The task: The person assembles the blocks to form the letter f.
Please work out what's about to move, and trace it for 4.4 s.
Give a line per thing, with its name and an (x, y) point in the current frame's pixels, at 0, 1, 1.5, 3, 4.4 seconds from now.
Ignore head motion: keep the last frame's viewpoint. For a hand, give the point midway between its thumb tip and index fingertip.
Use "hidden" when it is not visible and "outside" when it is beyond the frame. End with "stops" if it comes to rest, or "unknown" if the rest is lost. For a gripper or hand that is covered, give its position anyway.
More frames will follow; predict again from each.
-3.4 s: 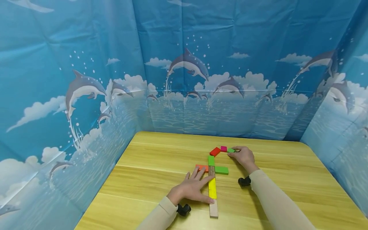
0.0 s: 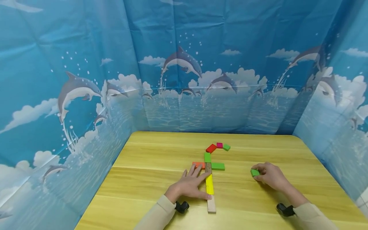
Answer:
small green block: (255, 172) (252, 178) (253, 178) (241, 166) (233, 157)
right hand: (258, 173) (256, 179) (257, 179) (247, 167) (239, 157)

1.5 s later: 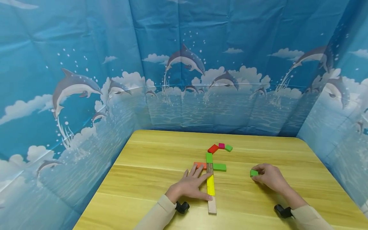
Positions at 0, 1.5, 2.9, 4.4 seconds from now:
small green block: (254, 173) (243, 162) (235, 153) (233, 150)
right hand: (257, 174) (248, 163) (240, 154) (237, 150)

